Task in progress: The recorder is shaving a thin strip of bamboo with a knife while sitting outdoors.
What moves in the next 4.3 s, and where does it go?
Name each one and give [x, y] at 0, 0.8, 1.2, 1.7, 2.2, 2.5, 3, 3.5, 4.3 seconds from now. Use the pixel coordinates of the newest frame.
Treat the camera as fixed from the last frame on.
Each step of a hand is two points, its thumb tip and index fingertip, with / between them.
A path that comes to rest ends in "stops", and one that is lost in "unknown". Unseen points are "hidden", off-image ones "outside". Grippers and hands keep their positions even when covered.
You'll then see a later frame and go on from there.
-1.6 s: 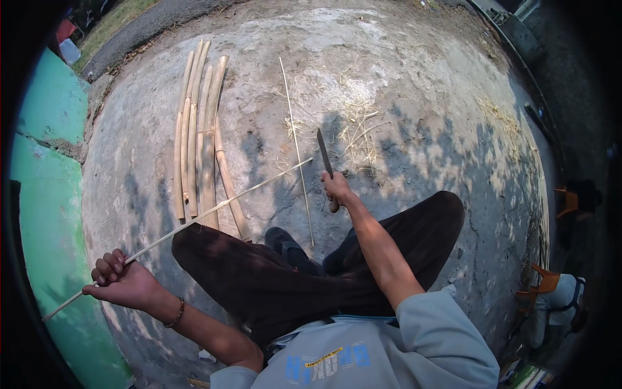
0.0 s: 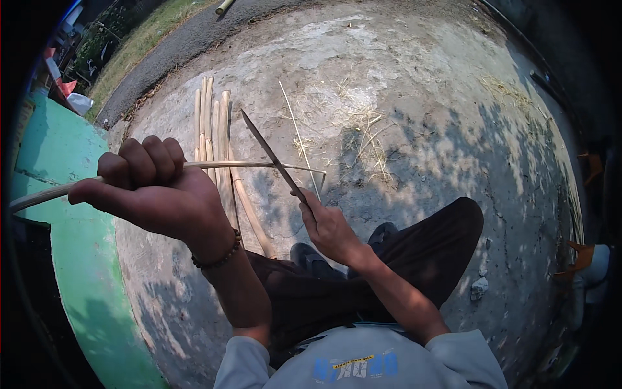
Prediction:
long-bladed knife: [278, 165] [298, 180] [321, 149] [303, 148] [300, 143] [253, 146] [270, 156] [335, 151] [292, 168]
thin bamboo strip: [199, 165] [208, 178] [228, 146] [238, 115] [246, 124] [242, 139] [269, 158] [255, 149] [224, 137]
left hand: [72, 192]/[131, 187] [107, 194]/[155, 191] [92, 133]/[154, 150] [98, 91]/[160, 114] [96, 105]/[163, 123] [80, 137]/[152, 144] [82, 172]/[174, 166] [89, 143]/[166, 153] [81, 122]/[138, 137]
right hand: [304, 209]/[301, 188] [315, 205]/[314, 195] [328, 192]/[328, 167] [319, 191]/[317, 176] [316, 180]/[316, 170] [305, 212]/[300, 189] [313, 226]/[312, 205] [340, 195]/[342, 177] [304, 196]/[304, 189]

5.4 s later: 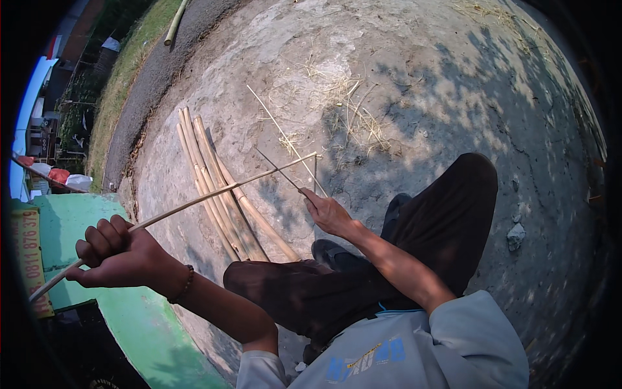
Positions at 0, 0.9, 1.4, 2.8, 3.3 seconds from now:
long-bladed knife: [286, 177] [310, 168] [321, 179] [249, 113] [272, 146]
thin bamboo strip: [180, 208] [172, 218] [170, 224] [173, 308] [214, 276]
left hand: [65, 265]/[100, 258] [71, 277]/[101, 266] [77, 279]/[111, 267] [54, 152]/[124, 114] [368, 307]/[377, 290]
right hand: [311, 201]/[308, 188] [329, 187]/[327, 177] [334, 191]/[331, 181] [204, 140]/[220, 86] [201, 120]/[211, 105]

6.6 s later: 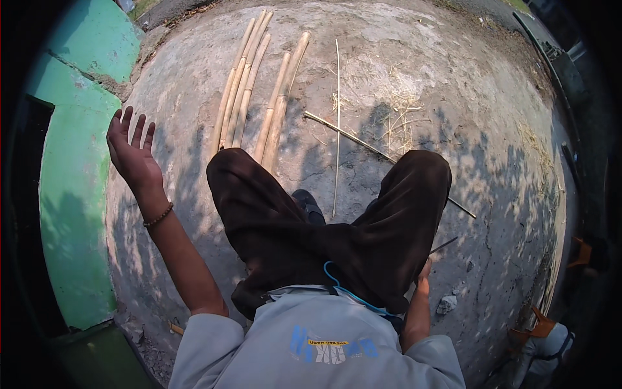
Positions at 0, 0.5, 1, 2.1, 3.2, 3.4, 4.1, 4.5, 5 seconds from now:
long-bladed knife: [439, 248] [434, 243] [435, 241] [432, 235] [436, 227] [438, 229] [438, 236] [453, 240] [453, 189]
left hand: [129, 112]/[136, 97] [190, 92]/[176, 79] [274, 136]/[263, 131] [91, 157]/[100, 143] [331, 171]/[357, 196] [386, 173]/[393, 167] [274, 112]/[264, 101] [177, 89]/[192, 86] [384, 81]/[384, 59]
right hand: [417, 256]/[424, 253] [416, 239]/[423, 234] [412, 245]/[418, 241] [409, 249]/[413, 245] [404, 249]/[411, 246] [402, 246]/[409, 244] [398, 245]/[405, 242] [402, 251]/[405, 248] [425, 221]/[427, 217]

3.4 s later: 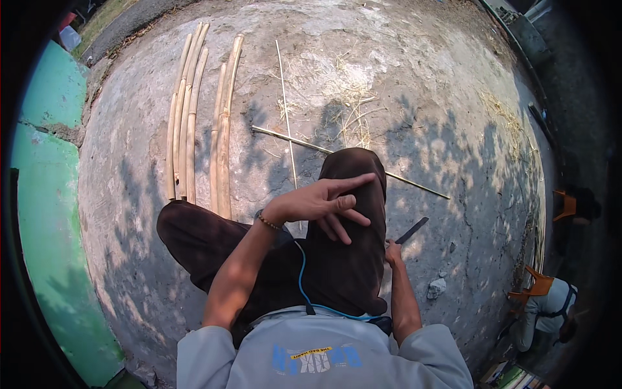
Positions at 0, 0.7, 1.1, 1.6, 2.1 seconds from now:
long-bladed knife: [406, 235] [408, 241] [427, 235] [416, 188] [392, 117]
left hand: [333, 197]/[343, 183] [207, 147]/[197, 136] [100, 163]/[114, 153] [294, 112]/[287, 82] [290, 139]/[287, 123]
right hand: [378, 239]/[386, 234] [375, 239]/[381, 234] [380, 242]/[383, 237] [397, 210]/[399, 205] [385, 174]/[385, 168]

